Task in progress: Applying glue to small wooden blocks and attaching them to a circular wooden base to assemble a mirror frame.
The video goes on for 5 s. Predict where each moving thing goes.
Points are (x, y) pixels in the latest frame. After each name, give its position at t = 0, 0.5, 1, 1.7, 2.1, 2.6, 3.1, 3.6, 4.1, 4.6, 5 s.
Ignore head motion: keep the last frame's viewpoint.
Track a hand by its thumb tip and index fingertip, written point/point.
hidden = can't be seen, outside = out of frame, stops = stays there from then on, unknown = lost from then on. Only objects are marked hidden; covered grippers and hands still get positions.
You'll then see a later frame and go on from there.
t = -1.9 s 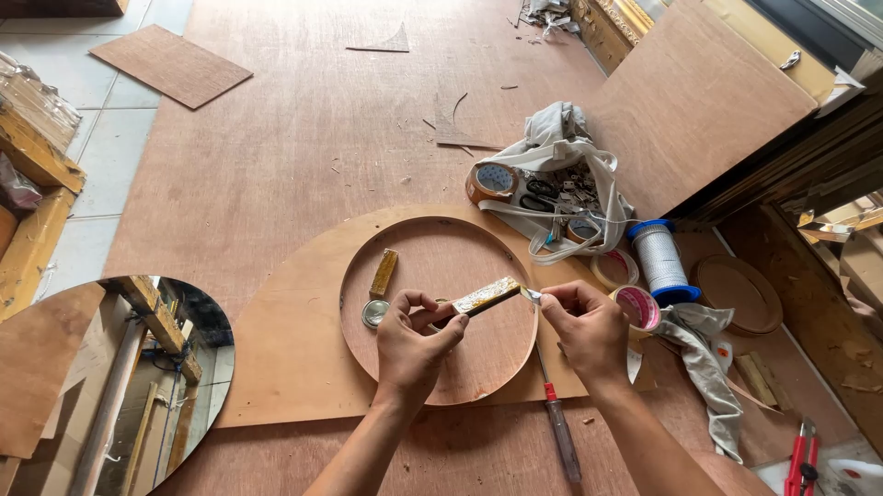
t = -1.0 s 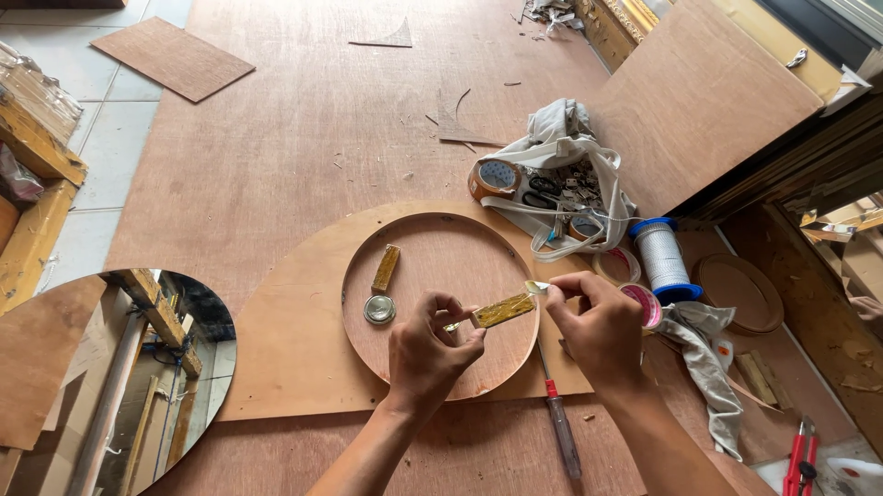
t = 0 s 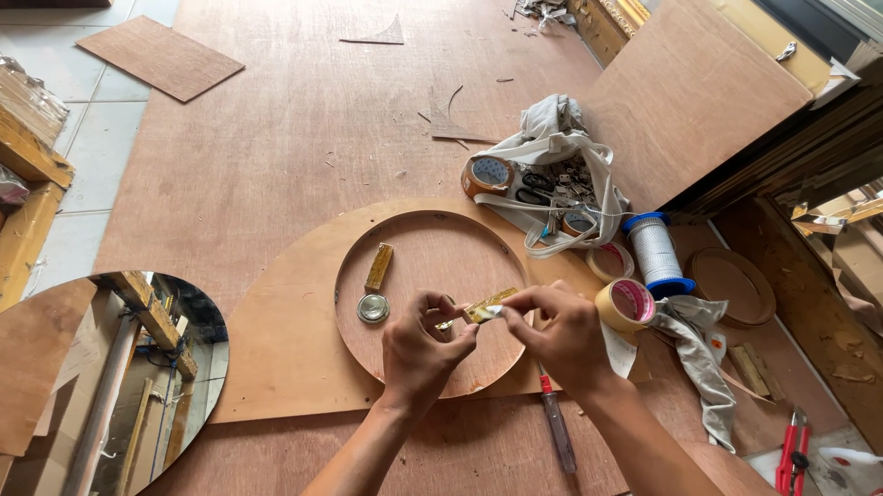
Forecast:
small wooden block: (494, 303) (486, 302) (488, 304) (485, 298) (475, 286) (368, 233) (453, 272) (480, 295) (474, 268) (462, 274) (457, 272)
small white glue spreader: (487, 311) (515, 291) (516, 285) (534, 280) (546, 274) (466, 341) (446, 362) stops
left hand: (477, 330)/(451, 315) (468, 326)/(448, 312) (471, 330)/(447, 313) (464, 323)/(441, 307) (451, 306)/(421, 296) (357, 263)/(329, 275) (439, 301)/(412, 295) (447, 316)/(425, 291) (361, 301)/(337, 285) (385, 325)/(360, 312) (386, 333)/(363, 316)
right hand: (505, 313)/(502, 308) (532, 293)/(529, 290) (529, 287)/(529, 284) (550, 286)/(552, 283) (558, 283)/(559, 278) (478, 344)/(474, 343) (465, 345)/(458, 340) (497, 315)/(502, 281) (488, 287)/(496, 266) (480, 305)/(489, 281) (478, 287)/(492, 266)

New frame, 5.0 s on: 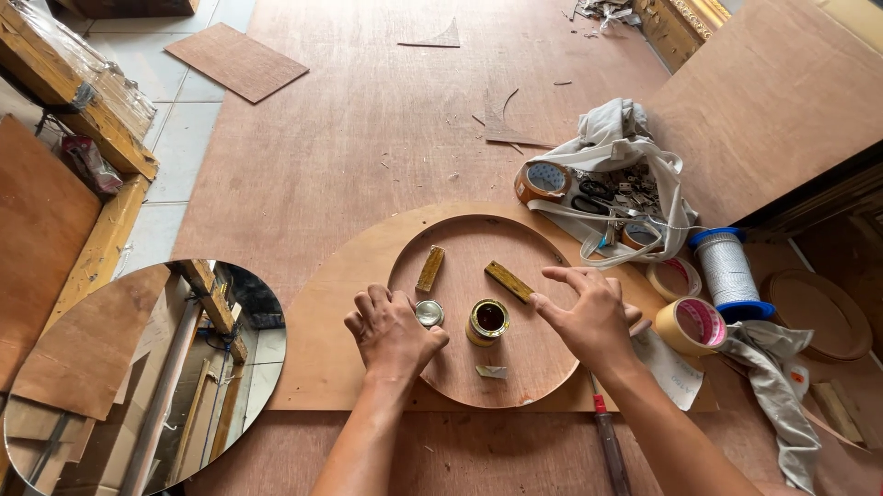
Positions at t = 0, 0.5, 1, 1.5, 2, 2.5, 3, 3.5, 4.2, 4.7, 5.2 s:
small wooden block: (510, 282) (510, 282) (510, 282) (510, 282) (510, 282) (510, 282) (510, 282) (509, 284) (488, 338) stops
small glue can: (487, 321) (487, 321) (487, 321) (487, 321) (486, 322) (357, 364) (349, 360) stops
round metal lid: (429, 314) (436, 322) (495, 299) (496, 308) (486, 316) (352, 360) stops
left hand: (432, 336)/(410, 318) (439, 341)/(421, 322) (501, 331)/(484, 286) (452, 311)/(439, 262) (386, 269)/(367, 258) (276, 258)/(243, 258) (438, 274)/(423, 259) (456, 295)/(437, 273) (403, 268)/(387, 257) (410, 267)/(394, 255) (411, 264)/(395, 252)
right hand: (530, 297)/(545, 276) (549, 277)/(542, 264) (523, 288)/(498, 293) (491, 327)/(489, 279) (480, 342)/(479, 279) (335, 388)/(332, 321) (541, 329)/(550, 308) (523, 312)/(537, 252) (547, 363)/(515, 293) (537, 329)/(499, 242) (521, 267)/(504, 248)

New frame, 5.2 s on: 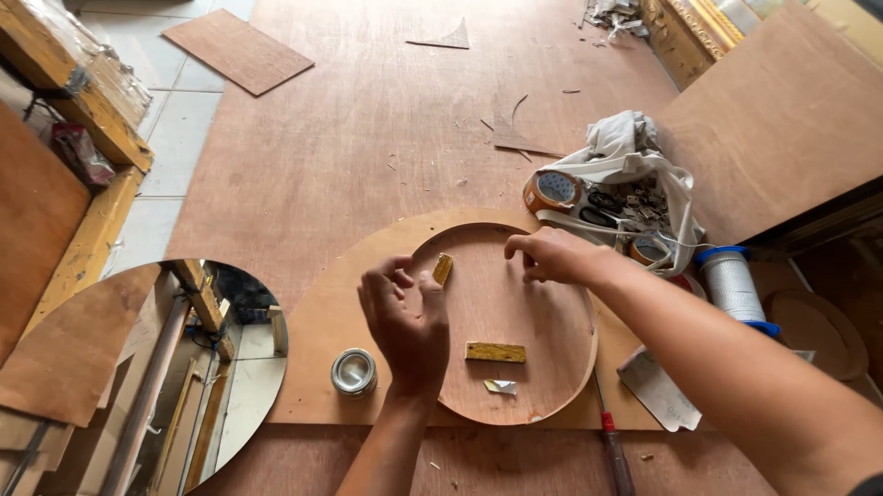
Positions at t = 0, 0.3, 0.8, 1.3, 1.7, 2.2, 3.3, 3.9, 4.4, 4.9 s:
small wooden block: (495, 353) (495, 353) (495, 353) (495, 353) (495, 353) (495, 353) (495, 353) (495, 353) (498, 355) (528, 339)
small wooden block: (440, 271) (440, 271) (440, 271) (446, 277) (490, 291) stops
small white glue spreader: (501, 387) (501, 387) (501, 387) (501, 387) (501, 387) (501, 387) (504, 389) (629, 314) (625, 306) (625, 306)
left hand: (426, 277)/(410, 264) (411, 275)/(395, 262) (404, 272)/(390, 260) (415, 276)/(403, 265) (452, 286)/(443, 275) (492, 295)/(489, 338) (466, 316)/(463, 288) (470, 315)/(472, 293) (465, 309)/(466, 291) (450, 302)/(449, 286)
right hand: (528, 279)/(512, 259) (523, 276)/(488, 262) (480, 235)/(480, 240) (469, 282)/(450, 259) (522, 312)/(513, 266) (532, 335)/(534, 297) (515, 395)/(500, 353) (592, 321)/(596, 296) (523, 374)/(522, 352) (514, 351)/(508, 323)

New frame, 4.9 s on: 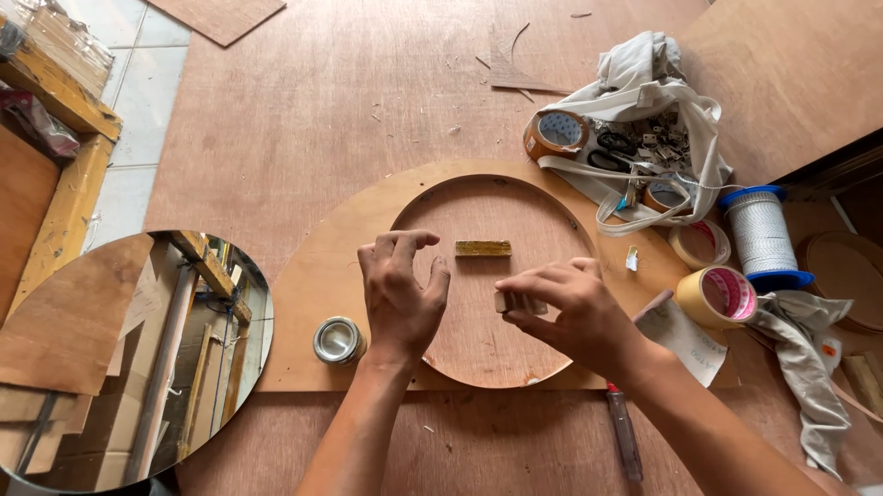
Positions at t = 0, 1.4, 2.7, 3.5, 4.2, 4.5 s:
small wooden block: (519, 302) (492, 334) (492, 339) (499, 335) stops
left hand: (438, 263)/(435, 245) (451, 327)/(448, 317) (448, 348)/(453, 317) (453, 350)/(460, 314) (472, 341)/(470, 331) (474, 340)/(470, 332)
right hand: (508, 313)/(500, 284) (477, 338)/(485, 330) (477, 344)/(483, 338) (484, 343)/(482, 314) (530, 340)/(525, 324) (526, 337)/(523, 325)

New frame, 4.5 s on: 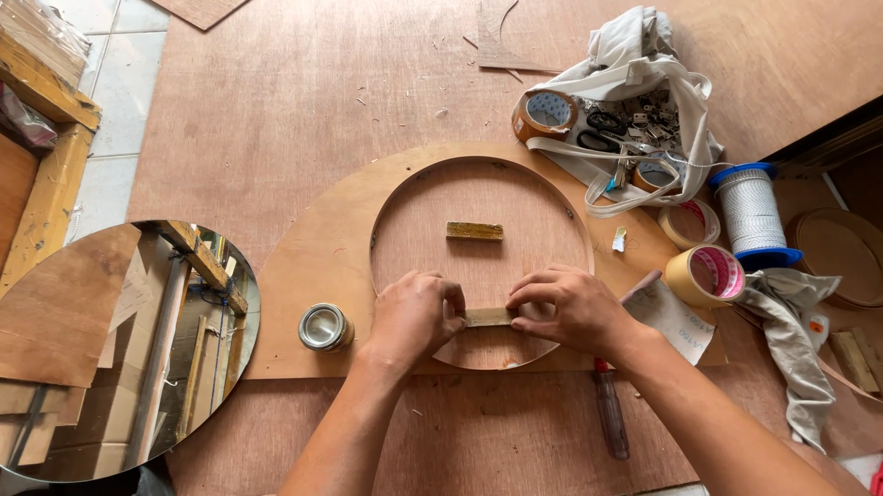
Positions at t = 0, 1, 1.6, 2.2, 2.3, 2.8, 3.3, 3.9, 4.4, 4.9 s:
small wooden block: (487, 317) (489, 321) (488, 317) (488, 321) (489, 320) (481, 321) (489, 325) (485, 319) (495, 336) (495, 336)
left hand: (460, 323)/(455, 316) (453, 320)/(460, 322) (454, 319)/(463, 323) (452, 319)/(463, 324) (451, 320)/(463, 324) (458, 325)/(472, 314) (462, 341)/(476, 322) (455, 342)/(472, 319) (396, 228)/(405, 229) (473, 269)/(453, 270)
right hand: (512, 320)/(509, 308) (513, 321)/(516, 312) (516, 322)/(517, 315) (511, 323)/(516, 316) (512, 323)/(517, 316) (522, 344)/(488, 319) (520, 349)/(491, 319) (516, 344)/(490, 311) (637, 198)/(625, 182) (513, 276)/(508, 240)

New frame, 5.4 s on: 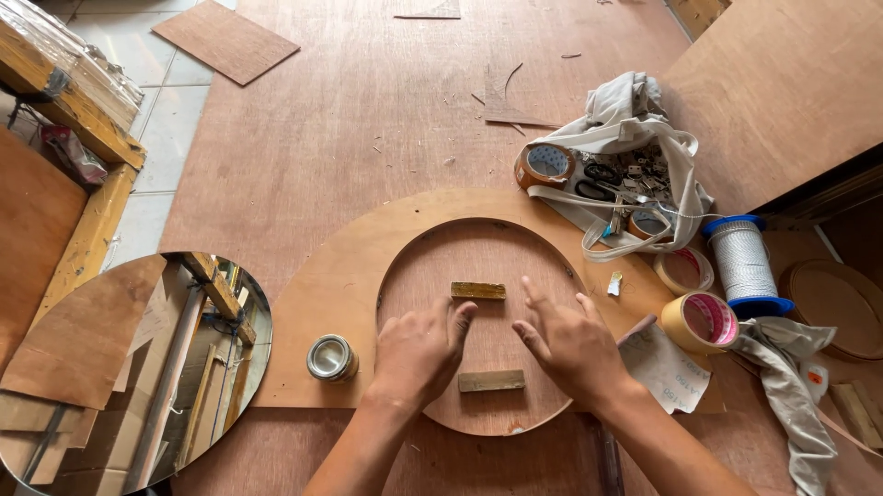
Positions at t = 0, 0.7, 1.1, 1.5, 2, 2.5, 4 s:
small wooden block: (477, 291) (495, 271) (482, 240) (460, 247) (468, 251) (476, 264) (476, 272)
left hand: (475, 308)/(450, 315) (453, 307)/(445, 295) (453, 303)/(442, 284) (459, 319)/(444, 301) (459, 318)/(444, 304) (456, 325)/(436, 292) (469, 318)/(458, 272)
right hand: (515, 325)/(521, 279) (509, 284)/(521, 232) (477, 258)/(472, 200) (454, 259)/(437, 215) (460, 265)/(454, 203) (545, 310)/(513, 263) (508, 313)/(494, 268)

